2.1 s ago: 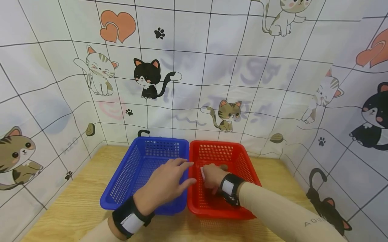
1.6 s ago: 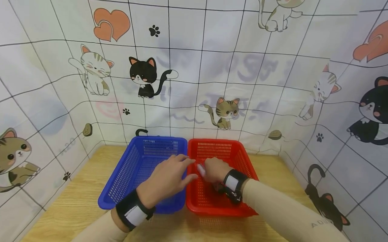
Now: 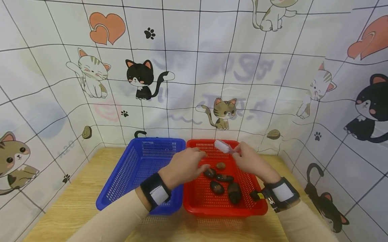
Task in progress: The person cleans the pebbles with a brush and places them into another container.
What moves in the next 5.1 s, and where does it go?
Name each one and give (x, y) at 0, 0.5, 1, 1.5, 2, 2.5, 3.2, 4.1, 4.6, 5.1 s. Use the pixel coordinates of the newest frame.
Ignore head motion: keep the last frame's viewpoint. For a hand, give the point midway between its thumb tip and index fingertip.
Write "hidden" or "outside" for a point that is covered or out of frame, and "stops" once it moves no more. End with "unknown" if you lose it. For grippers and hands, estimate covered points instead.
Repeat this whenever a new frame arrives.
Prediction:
small pink brush with white bristles: (226, 148) (235, 147) (241, 151) (245, 153) (247, 154) (246, 154) (245, 155) (244, 154) (245, 151) (240, 149)
dark oval pebble: (217, 188) (217, 188) (217, 188) (217, 188) (217, 188) (217, 190) hidden hidden (221, 173) (219, 167)
left hand: (211, 163) (217, 163) (224, 164) (226, 167) (227, 181) (226, 189) (224, 189) (227, 186) (228, 177) (225, 169)
right hand: (236, 154) (245, 153) (248, 157) (253, 160) (256, 161) (254, 160) (253, 161) (252, 162) (253, 159) (248, 159)

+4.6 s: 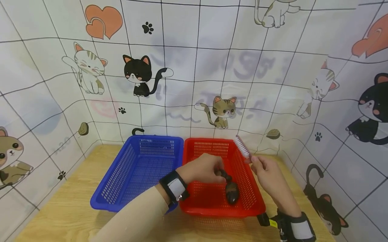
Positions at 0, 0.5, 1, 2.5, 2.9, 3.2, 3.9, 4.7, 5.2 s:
small pink brush with white bristles: (244, 151) (239, 149) (235, 150) (212, 165) (210, 167) (211, 166) (211, 166) (214, 165) (214, 164)
dark oval pebble: (219, 173) (217, 167) (210, 161) (200, 166) (200, 166) (201, 167) (202, 163) (205, 167) (205, 167)
left hand: (226, 177) (223, 169) (216, 164) (201, 157) (201, 154) (202, 156) (204, 159) (208, 161) (208, 161)
right hand: (252, 159) (247, 159) (243, 161) (218, 170) stops

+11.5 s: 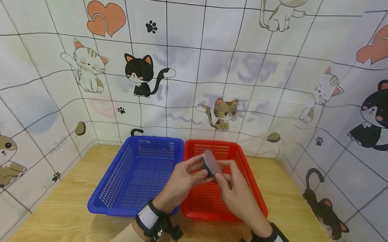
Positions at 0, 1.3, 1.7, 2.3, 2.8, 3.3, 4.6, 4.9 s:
small pink brush with white bristles: (213, 165) (223, 165) (218, 167) stops
right hand: (218, 170) (228, 170) (223, 173) stops

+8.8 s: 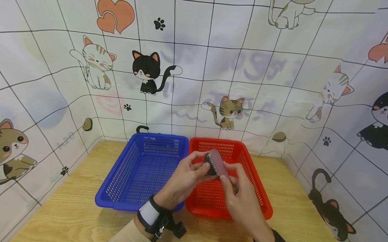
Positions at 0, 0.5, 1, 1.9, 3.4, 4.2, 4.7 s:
small pink brush with white bristles: (219, 166) (224, 167) (221, 162) (222, 167) (234, 161) (239, 158) (239, 157)
dark oval pebble: (210, 164) (209, 161) (209, 162) (210, 161) (211, 158) (211, 159) (200, 152)
left hand: (212, 159) (210, 157) (211, 158) (211, 157) (210, 153) (218, 160) (207, 153)
right hand: (224, 172) (227, 174) (224, 168) (226, 174) (238, 167) (244, 164) (245, 163)

